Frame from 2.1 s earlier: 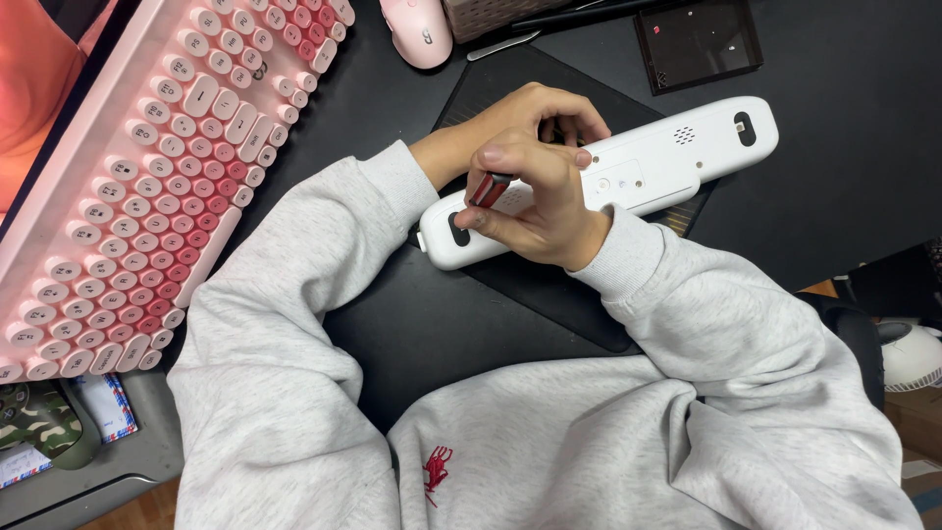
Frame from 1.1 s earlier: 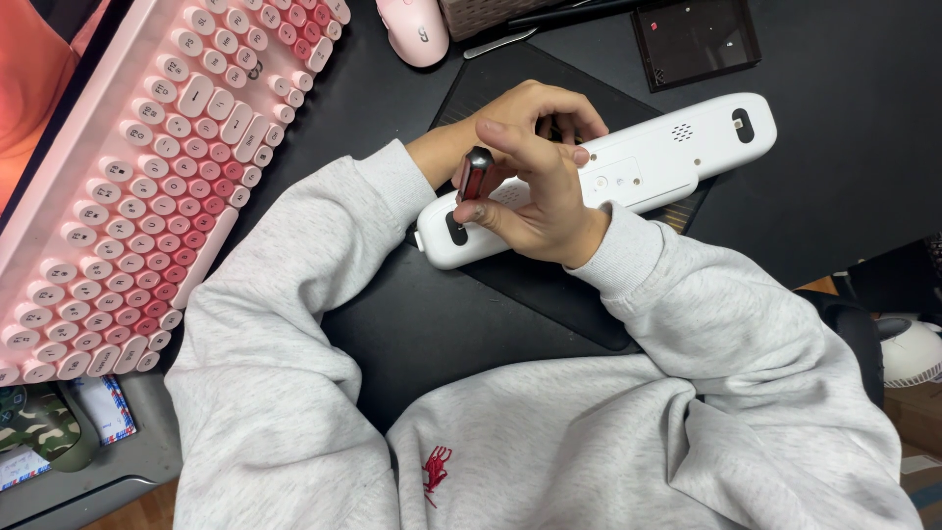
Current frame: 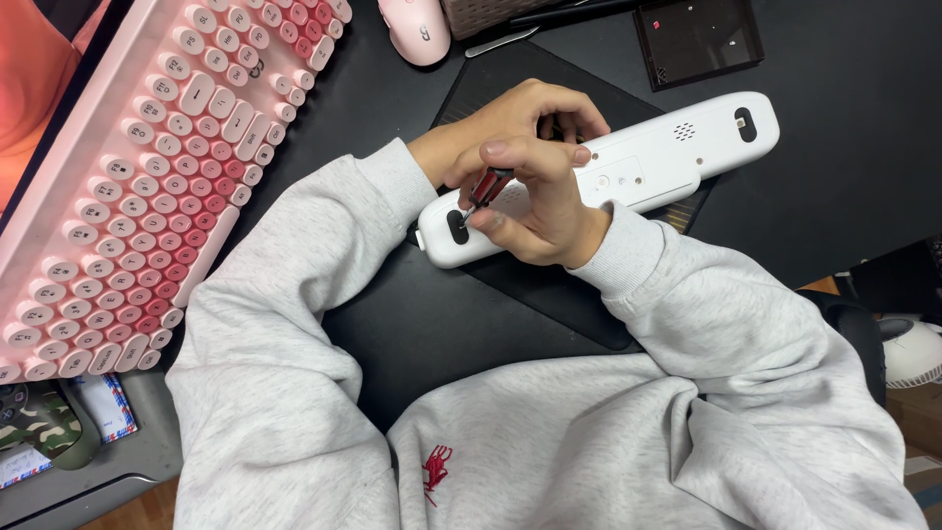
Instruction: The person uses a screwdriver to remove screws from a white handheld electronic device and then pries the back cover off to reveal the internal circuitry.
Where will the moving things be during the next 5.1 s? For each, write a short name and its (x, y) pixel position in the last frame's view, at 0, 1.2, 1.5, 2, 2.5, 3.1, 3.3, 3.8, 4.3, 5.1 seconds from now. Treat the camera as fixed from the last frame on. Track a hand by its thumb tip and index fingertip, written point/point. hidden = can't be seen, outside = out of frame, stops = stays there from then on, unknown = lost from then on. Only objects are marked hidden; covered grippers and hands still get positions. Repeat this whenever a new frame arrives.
right hand: (474, 217)/(490, 161) (485, 208)/(487, 154) (449, 222)/(473, 151) (464, 204)/(474, 151) (462, 226)/(476, 151) (451, 220)/(479, 153) (457, 212)/(474, 156) (474, 204)/(477, 154) (455, 233)/(471, 157) (484, 198)/(480, 157)

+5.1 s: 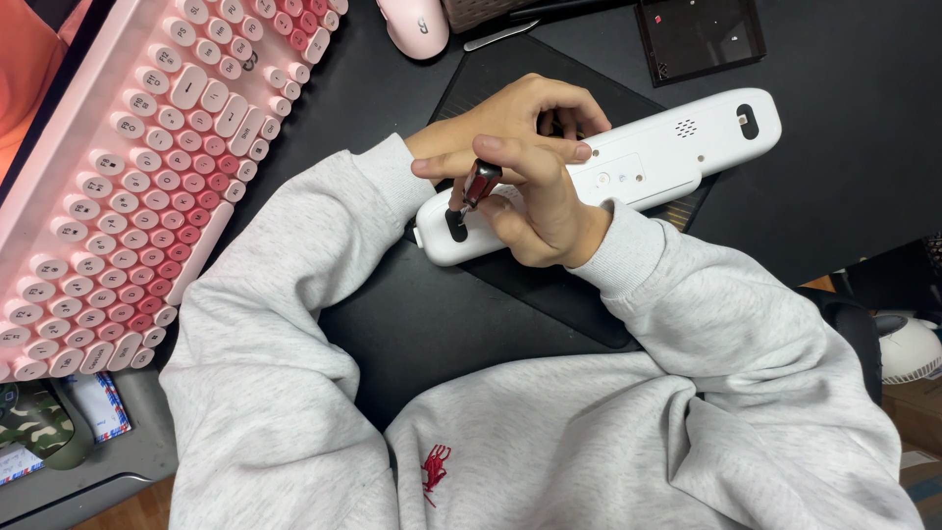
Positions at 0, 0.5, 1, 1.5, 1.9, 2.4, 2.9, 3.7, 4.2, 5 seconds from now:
right hand: (484, 195)/(480, 153) (450, 228)/(477, 161) (473, 198)/(479, 152) (455, 227)/(480, 149) (453, 208)/(483, 130) (477, 196)/(477, 131) (459, 214)/(472, 142) (447, 201)/(466, 129) (470, 197)/(476, 124) (449, 215)/(477, 148)

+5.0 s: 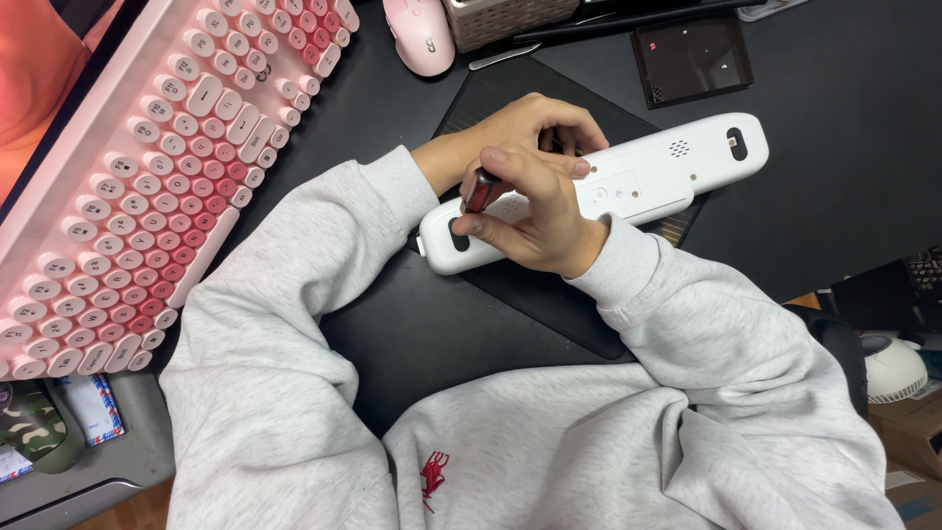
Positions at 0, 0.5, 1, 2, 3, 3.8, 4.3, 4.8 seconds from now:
right hand: (455, 223)/(486, 160) (464, 207)/(486, 154) (471, 224)/(485, 159) (458, 216)/(486, 153) (480, 207)/(486, 153) (456, 220)/(484, 155) (482, 206)/(495, 156) (467, 233)/(483, 167)

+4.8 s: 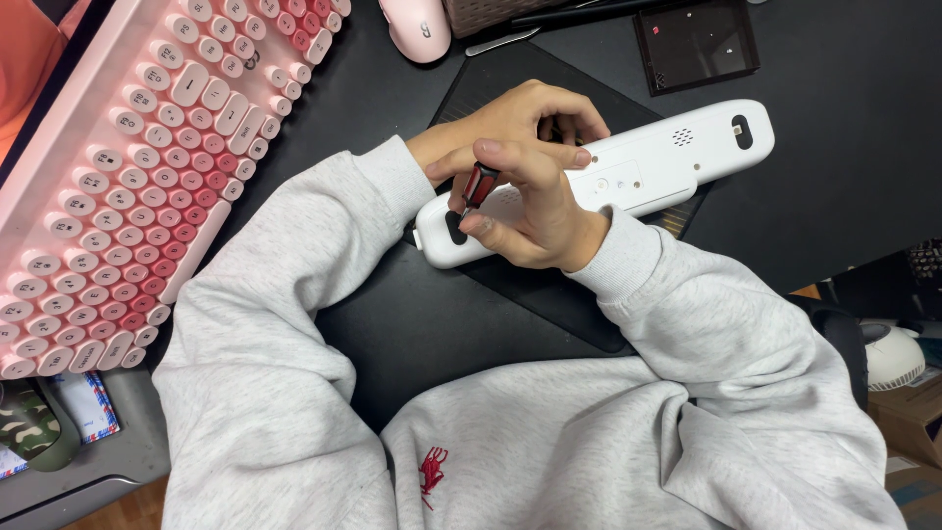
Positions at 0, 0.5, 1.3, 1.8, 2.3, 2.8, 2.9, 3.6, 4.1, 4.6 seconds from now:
red-handled screwdriver: (478, 188) (476, 190) (476, 187) (471, 180) (446, 171) (450, 166) (456, 170) (463, 184) (472, 174) (482, 169)
right hand: (465, 225)/(481, 156) (449, 217)/(476, 158) (450, 216)/(478, 149) (455, 208)/(480, 135) (430, 197)/(430, 136) (438, 192)/(444, 114) (446, 191)/(450, 126) (437, 215)/(461, 146) (479, 179)/(468, 132) (499, 175)/(481, 128)

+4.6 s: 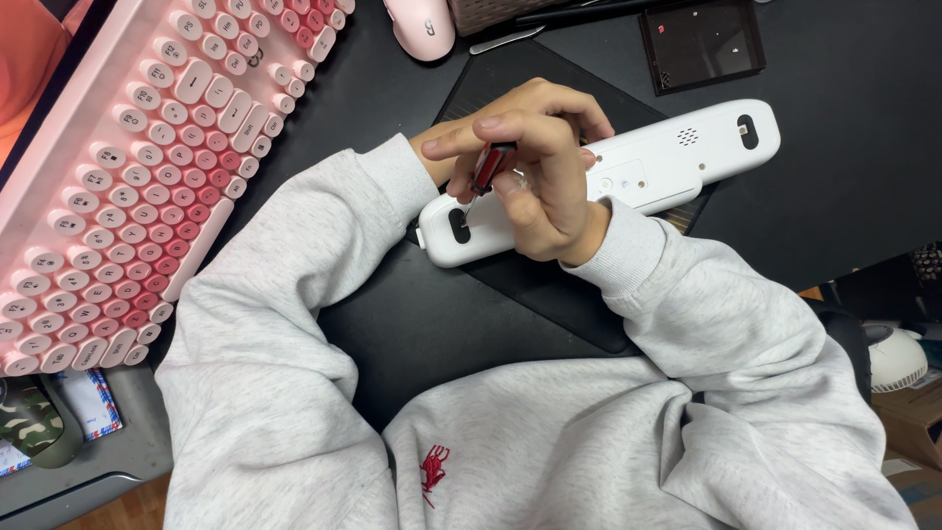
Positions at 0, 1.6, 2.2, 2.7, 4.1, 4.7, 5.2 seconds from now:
red-handled screwdriver: (487, 171) hidden (646, 17) stops
left hand: (593, 163)/(611, 149) (591, 106)/(590, 78) (594, 102)/(587, 93) (594, 103)/(588, 99) (596, 112)/(580, 110) (596, 115)/(572, 112) (594, 116)/(570, 113)

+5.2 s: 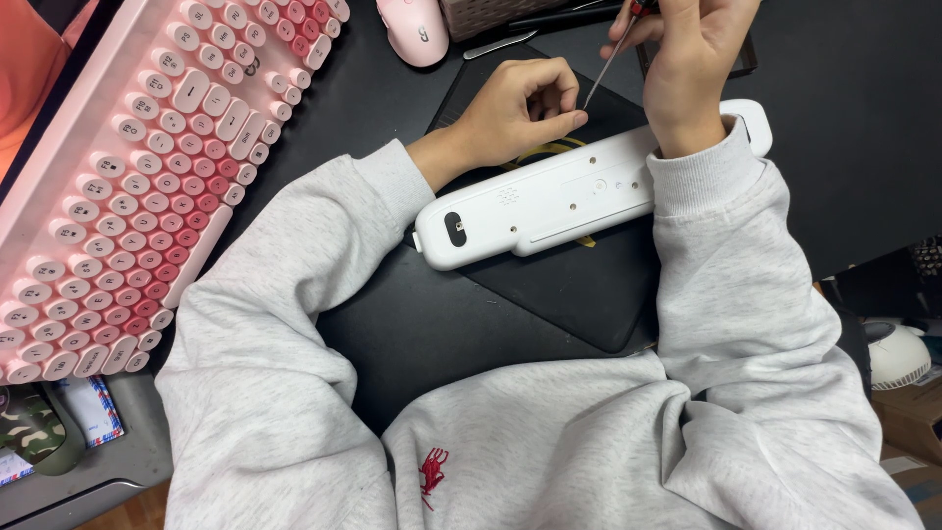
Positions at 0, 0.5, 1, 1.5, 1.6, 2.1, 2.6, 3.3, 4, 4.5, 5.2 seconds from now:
red-handled screwdriver: (631, 22) (633, 22) (633, 26) (622, 10) (619, 8) (617, 12) (612, 15) (605, 22) (601, 34) (598, 38) (592, 48)
left hand: (587, 117)/(564, 114) (586, 117)/(562, 115) (587, 108)/(564, 107) (588, 105)/(567, 102) (587, 105)/(568, 102) (584, 103)/(571, 101) (586, 107)/(569, 105) (584, 105)/(564, 103) (581, 94)/(559, 93) stops
right hand: outside outside outside outside/(604, 3) outside/(600, 6) (611, 15)/(594, 15) (610, 28)/(592, 23) (606, 34)/(588, 28) (586, 36)/(571, 25) (579, 43)/(568, 33) (571, 50)/(563, 45)

